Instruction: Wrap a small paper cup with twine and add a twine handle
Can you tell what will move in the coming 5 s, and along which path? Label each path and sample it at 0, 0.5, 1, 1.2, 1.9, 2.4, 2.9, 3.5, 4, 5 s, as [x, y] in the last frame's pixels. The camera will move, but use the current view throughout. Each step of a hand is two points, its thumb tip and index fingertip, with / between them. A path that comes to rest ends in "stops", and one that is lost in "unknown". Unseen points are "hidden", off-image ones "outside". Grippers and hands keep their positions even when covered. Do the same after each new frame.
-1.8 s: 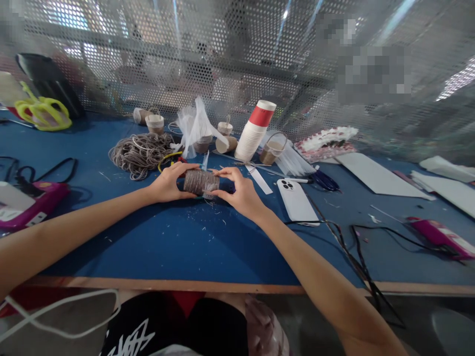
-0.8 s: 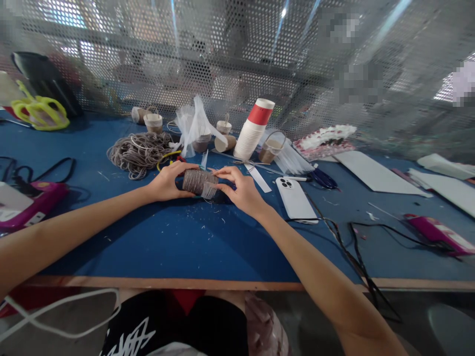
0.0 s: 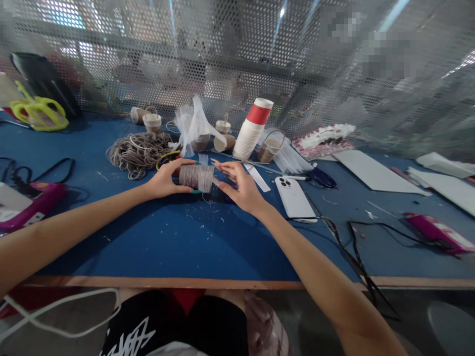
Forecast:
twine-wrapped paper cup with white ribbon: [197, 178] [196, 168] [199, 177] [198, 179] [198, 183] [197, 181] [197, 181] [196, 187] stops
left hand: [194, 189]/[195, 164] [190, 175]/[191, 165] [194, 191]/[199, 153] [196, 197]/[197, 153] [194, 201]/[197, 165] [194, 199]/[193, 163] [191, 200]/[194, 162] [182, 198]/[203, 163] [190, 207]/[207, 166] [182, 198]/[205, 182]
right hand: [217, 183]/[218, 167] [201, 196]/[214, 165] [208, 188]/[217, 171] [209, 188]/[221, 171] [215, 184]/[221, 194] [218, 181]/[224, 191] [215, 182]/[220, 192] [209, 186]/[222, 196] [202, 190]/[216, 200] [208, 188]/[219, 198]

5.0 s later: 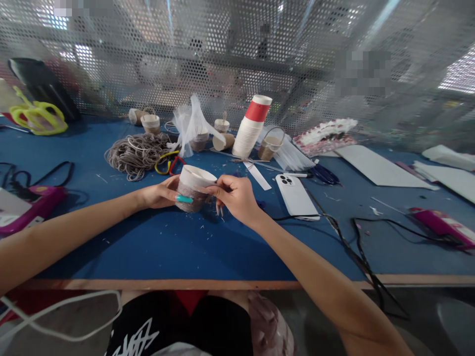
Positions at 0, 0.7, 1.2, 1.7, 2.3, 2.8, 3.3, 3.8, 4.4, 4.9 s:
left hand: [180, 198]/[203, 181] [187, 201]/[203, 180] [176, 193]/[202, 188] [185, 184]/[201, 184] [183, 172]/[202, 181] [183, 170]/[201, 180] [183, 169]/[200, 178] [183, 169]/[205, 184] [186, 186]/[205, 169] [192, 183]/[202, 174]
right hand: [206, 187]/[218, 197] [203, 187]/[216, 199] [207, 184]/[218, 197] [206, 181]/[212, 199] [207, 180]/[212, 196] [206, 182]/[210, 196] [206, 184]/[211, 198] [207, 184]/[212, 199] [202, 189]/[215, 202] [204, 184]/[207, 199]

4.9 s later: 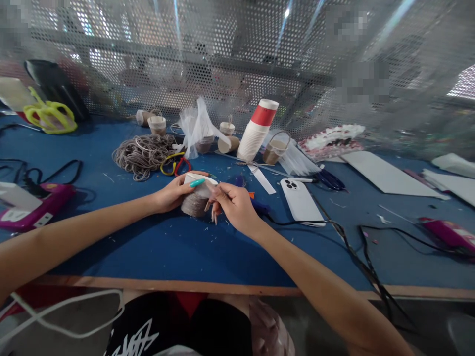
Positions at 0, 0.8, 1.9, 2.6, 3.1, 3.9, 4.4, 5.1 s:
twine-wrapped paper cup with white ribbon: [198, 196] [201, 198] [199, 196] [190, 183] [188, 178] [190, 184] stops
blue hot glue gun: [243, 188] [243, 188] [243, 188] [240, 192] [252, 164] [246, 176] stops
left hand: [198, 186]/[208, 177] [199, 203]/[209, 174] [202, 184]/[208, 176] [182, 155]/[205, 175] [179, 152]/[201, 168] [188, 167]/[199, 166] stops
right hand: [210, 187]/[212, 202] [205, 192]/[215, 207] [206, 189]/[206, 205] [239, 205]/[244, 195] [250, 159]/[243, 167] [227, 185]/[230, 187] [233, 185]/[240, 194] [235, 186]/[242, 193]

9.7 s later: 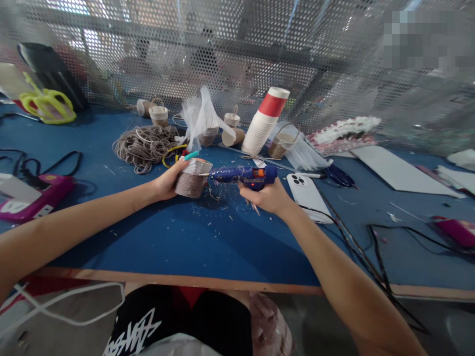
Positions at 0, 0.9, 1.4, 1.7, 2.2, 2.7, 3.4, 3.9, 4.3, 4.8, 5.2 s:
blue hot glue gun: [247, 176] [255, 169] [255, 169] [247, 173] [247, 175] [245, 178] [255, 171] [236, 180] [241, 188] stops
left hand: [190, 156]/[205, 163] [195, 160]/[195, 159] [192, 157]/[193, 160] [191, 159]/[198, 163] [193, 160]/[199, 164] [192, 159]/[200, 164] [191, 157]/[198, 161] [187, 150]/[190, 155] [187, 153]/[187, 153] stops
right hand: [239, 186]/[249, 191] [244, 179]/[252, 185] [241, 177]/[250, 185] [234, 180]/[238, 186] [234, 183]/[241, 188] [235, 188]/[246, 193] [241, 177]/[248, 183] [233, 190]/[240, 170] [207, 182]/[219, 165] [189, 173]/[207, 171] [193, 170]/[208, 172]

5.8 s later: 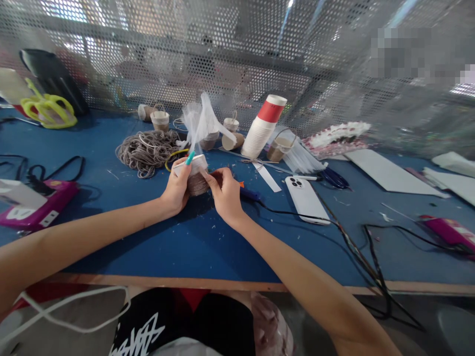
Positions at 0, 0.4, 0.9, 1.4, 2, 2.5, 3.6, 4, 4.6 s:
right hand: [203, 172]/[211, 177] [209, 170]/[212, 177] [201, 173]/[214, 178] [207, 171]/[214, 177] [214, 170]/[216, 179] [206, 172]/[214, 179] [209, 171]/[215, 179] [208, 173]/[214, 180] [207, 174]/[216, 180]

